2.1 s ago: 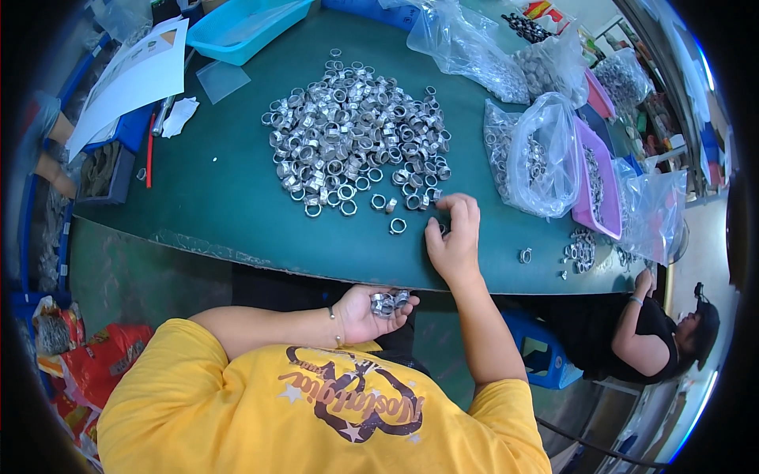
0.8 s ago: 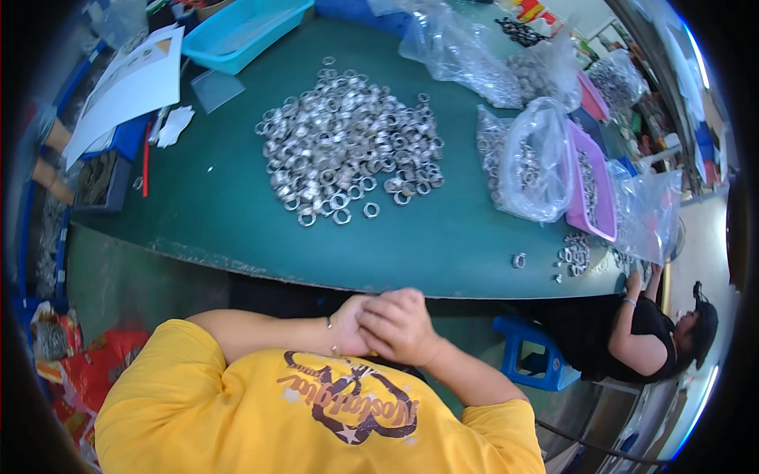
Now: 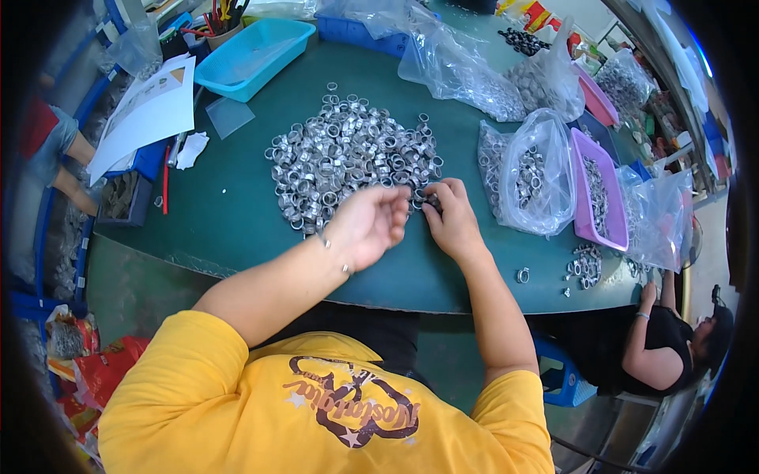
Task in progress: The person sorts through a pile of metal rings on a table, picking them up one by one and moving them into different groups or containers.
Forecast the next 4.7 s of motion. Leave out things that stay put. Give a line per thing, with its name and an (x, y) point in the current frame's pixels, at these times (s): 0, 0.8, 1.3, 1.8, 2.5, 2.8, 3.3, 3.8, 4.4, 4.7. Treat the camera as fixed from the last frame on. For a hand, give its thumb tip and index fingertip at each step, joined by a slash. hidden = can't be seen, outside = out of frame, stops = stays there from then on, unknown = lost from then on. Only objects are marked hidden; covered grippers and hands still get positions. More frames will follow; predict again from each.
handful of metal rings: (429, 201) (391, 260) (387, 265) (378, 269) (384, 277) (371, 276) (376, 278) stops
silver metal ring: hidden hidden hidden hidden hidden (420, 188) (499, 250) stops
left hand: (395, 190)/(405, 192) (393, 237)/(413, 247) (387, 240)/(405, 249) (377, 237)/(399, 249) (392, 258)/(401, 262) (378, 255)/(388, 259) (383, 256)/(392, 262) (386, 254)/(395, 260) stops
right hand: (430, 206)/(433, 192) (424, 215)/(432, 202) (411, 220)/(422, 214) (392, 231)/(401, 220) (402, 200)/(408, 188) (423, 203)/(428, 201) (447, 216)/(444, 202) (428, 231)/(435, 208) (421, 223)/(427, 213) (426, 214)/(430, 196)

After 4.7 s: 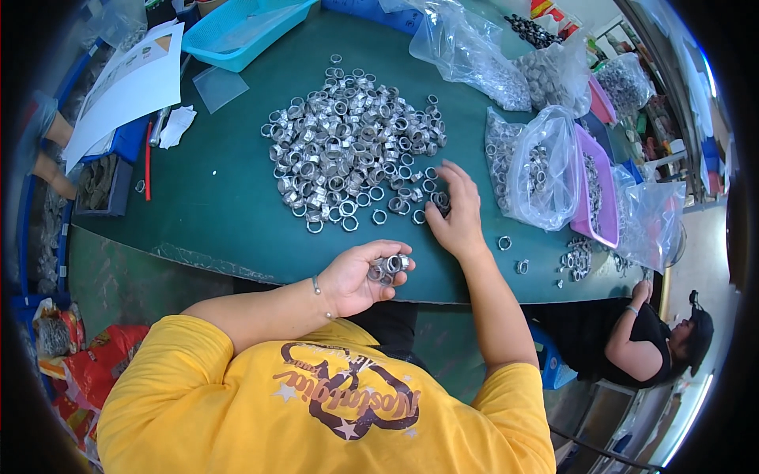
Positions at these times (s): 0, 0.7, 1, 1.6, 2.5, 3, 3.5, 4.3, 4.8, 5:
handful of metal rings: (387, 269) (388, 268) (387, 268) (404, 315) hidden hidden hidden hidden hidden hidden
silver metal ring: hidden hidden hidden hidden hidden (151, 174) (137, 195) stops
handful of metal rings: hidden hidden hidden hidden hidden hidden hidden (441, 217) (393, 292) (390, 298)
left hand: (393, 244)/(405, 250) (392, 245)/(405, 250) (392, 244)/(405, 249) (408, 291)/(424, 300) (532, 175)/(523, 170) (146, 175)/(149, 173) (131, 201)/(128, 192) (414, 308)/(424, 314) (400, 269)/(420, 283) (404, 282)/(417, 291)
right hand: (432, 201)/(438, 183) (421, 219)/(420, 193) (421, 216)/(415, 194) (410, 255)/(410, 237) (517, 190)/(528, 187) (438, 133)/(438, 120) (436, 209)/(432, 188) (440, 223)/(449, 213) (434, 220)/(428, 212) (432, 214)/(428, 202)

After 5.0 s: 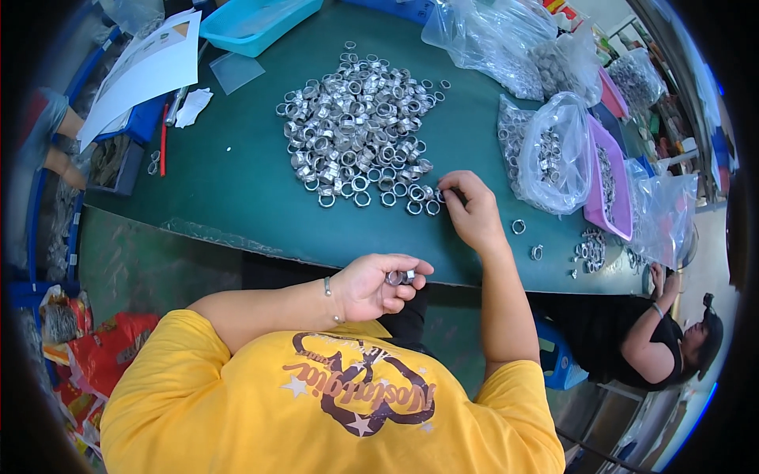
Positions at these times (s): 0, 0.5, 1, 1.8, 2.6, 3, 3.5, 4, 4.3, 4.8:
handful of metal rings: (400, 277) (402, 312) (387, 292) (388, 297) (390, 294) (404, 276) hidden hidden hidden hidden
left hand: (414, 261)/(427, 270) (420, 298)/(430, 313) (397, 273)/(415, 281) (394, 275)/(412, 284) (397, 271)/(415, 282) (412, 256)/(422, 258) (453, 271)/(466, 274) (587, 170)/(594, 169) (569, 139)/(571, 131) (420, 208)/(428, 205)
right hand: (443, 194)/(438, 182) (416, 212)/(427, 195) (405, 230)/(415, 222) (425, 192)/(420, 171) (399, 208)/(402, 183) (405, 259)/(404, 244) (412, 285)/(418, 279) (573, 133)/(565, 135) (568, 139)/(567, 141) (377, 210)/(369, 194)

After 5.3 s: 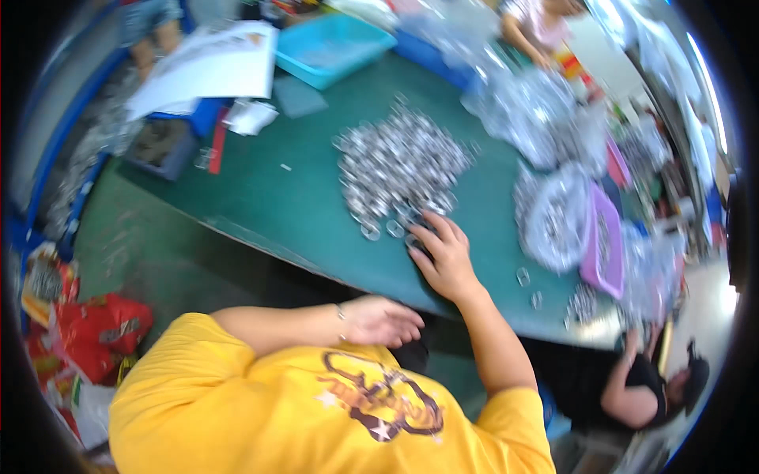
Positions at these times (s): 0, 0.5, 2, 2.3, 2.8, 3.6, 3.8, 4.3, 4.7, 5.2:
handful of metal rings: (417, 235) (436, 272) (400, 327) (403, 329) (405, 329) (389, 327) (391, 328) (396, 329) stops
left hand: (411, 312)/(420, 324) (409, 311)/(422, 321) (409, 306)/(426, 313) (413, 308)/(429, 316) (413, 304)/(431, 311) (398, 300)/(417, 317) (398, 301)/(418, 319) (405, 302)/(426, 321) (406, 305)/(425, 322) (409, 308)/(427, 322)
right hand: (419, 252)/(418, 229) (459, 286)/(461, 271) (426, 280)/(436, 267) (455, 247)/(467, 217) (408, 294)/(410, 282) (385, 258)/(383, 240) (426, 270)/(425, 255) (460, 281)/(467, 262) (459, 279)/(463, 258) (456, 272)/(464, 266)

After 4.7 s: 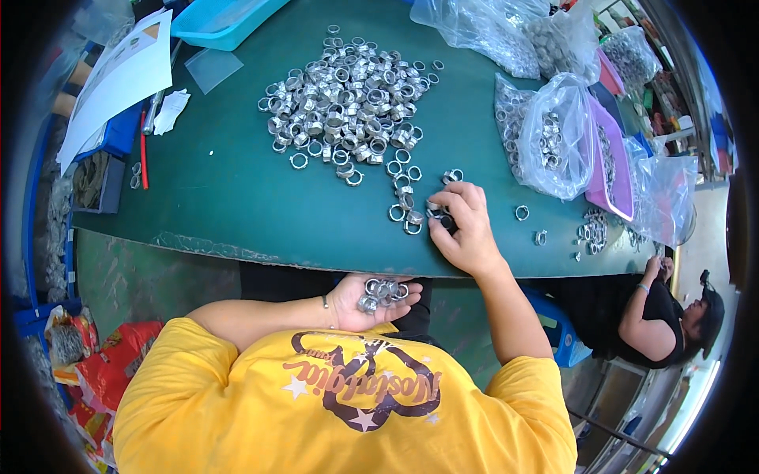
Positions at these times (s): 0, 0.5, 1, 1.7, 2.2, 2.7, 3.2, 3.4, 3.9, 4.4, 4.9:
handful of metal rings: (382, 294) (384, 294) (384, 295) (390, 289) (560, 172) hidden hidden hidden hidden hidden hidden
handful of metal rings: hidden hidden hidden hidden hidden (395, 161) (425, 157) (424, 146) (405, 202) (376, 290) (380, 294)
left hand: (386, 262)/(413, 276) (390, 265)/(414, 276) (392, 267)/(416, 276) (389, 261)/(413, 264) (554, 127)/(574, 153) (378, 240)/(388, 260) (388, 274)/(395, 283) (387, 277)/(394, 286) (389, 268)/(412, 274) (382, 265)/(404, 274) (384, 265)/(408, 281)
right hand: (439, 221)/(438, 197) (433, 215)/(440, 207) (396, 218)/(414, 202) (389, 259)/(394, 240) (577, 159)/(574, 152) (402, 174)/(399, 163) (412, 160)/(423, 148) (421, 149)/(423, 136) (401, 207)/(399, 197) (340, 160)/(330, 124) (459, 184)/(453, 161)

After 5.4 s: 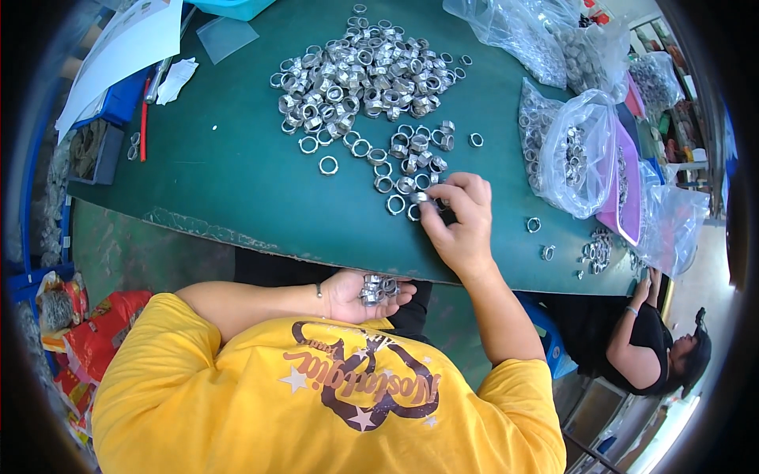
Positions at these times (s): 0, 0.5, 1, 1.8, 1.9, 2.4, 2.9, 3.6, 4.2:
handful of metal rings: (378, 289) (379, 291) (379, 291) (381, 292) (382, 292) (381, 288) (388, 289) (548, 215) hidden
left hand: (385, 259)/(408, 278) (387, 262)/(408, 280) (389, 266)/(409, 281) (391, 267)/(410, 280) (392, 267)/(411, 280) (390, 260)/(412, 275) (403, 259)/(426, 265) (555, 171)/(572, 211) (406, 249)/(413, 276)
right hand: (432, 203)/(437, 187) (456, 216)/(452, 199) (439, 204)/(442, 189) (418, 210)/(425, 181) (422, 212)/(424, 187) (389, 216)/(394, 189) (382, 297)/(392, 284) (544, 225)/(557, 226) (464, 151)/(460, 126)

